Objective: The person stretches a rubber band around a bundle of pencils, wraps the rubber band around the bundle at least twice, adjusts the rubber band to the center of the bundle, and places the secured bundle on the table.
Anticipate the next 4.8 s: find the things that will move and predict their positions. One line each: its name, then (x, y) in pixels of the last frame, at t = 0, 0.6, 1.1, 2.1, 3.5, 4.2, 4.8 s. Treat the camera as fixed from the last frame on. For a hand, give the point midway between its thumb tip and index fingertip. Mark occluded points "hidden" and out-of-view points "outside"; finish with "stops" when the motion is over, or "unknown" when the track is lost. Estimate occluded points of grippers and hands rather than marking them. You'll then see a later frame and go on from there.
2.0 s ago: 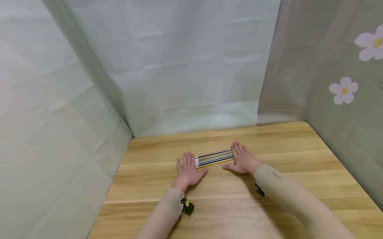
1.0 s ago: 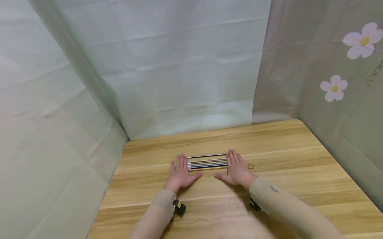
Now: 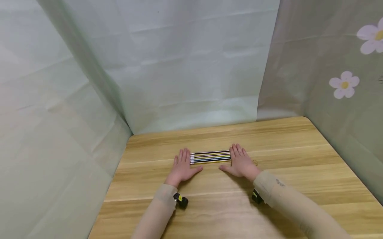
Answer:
left hand: (189, 158) (200, 155) (200, 159) (199, 160) (199, 163) stops
right hand: (219, 157) (209, 157) (204, 159) (204, 159) (206, 162) stops

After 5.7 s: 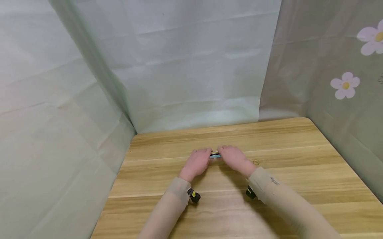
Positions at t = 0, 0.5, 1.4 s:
bundle of pencils: (213, 155) (212, 152) (206, 150)
left hand: (205, 157) (202, 152) (196, 150)

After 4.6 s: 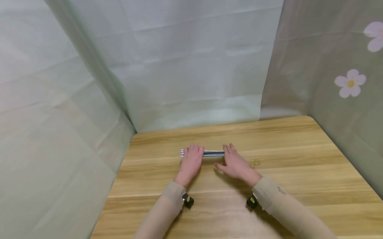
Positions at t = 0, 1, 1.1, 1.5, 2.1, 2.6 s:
bundle of pencils: (203, 153) (202, 154) (201, 154) (201, 155) (199, 156) (195, 157)
left hand: (193, 153) (193, 154) (193, 154) (193, 154) (190, 156) (186, 156)
right hand: (213, 155) (213, 157) (213, 157) (213, 158) (228, 152) (249, 156)

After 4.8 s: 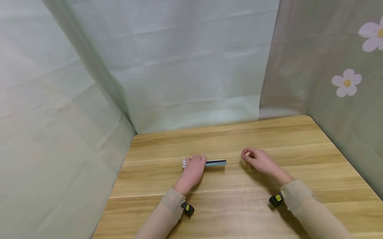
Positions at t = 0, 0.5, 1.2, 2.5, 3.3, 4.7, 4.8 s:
yellow rubber band: (246, 157) (238, 161) (233, 162) (228, 161) (229, 162) (222, 156) (222, 157)
right hand: (235, 158) (228, 160) (225, 158) (224, 160) (222, 158) (218, 161) (218, 162)

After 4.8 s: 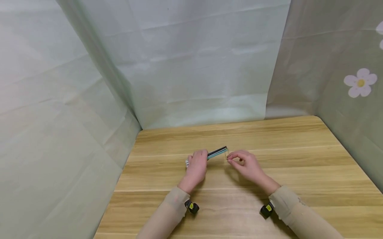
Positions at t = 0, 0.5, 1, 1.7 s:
bundle of pencils: (207, 156) (206, 160) (210, 163) (209, 160)
yellow rubber band: (227, 155) (230, 156) (234, 153) (230, 156)
right hand: (222, 160) (227, 153) (228, 151) (223, 155)

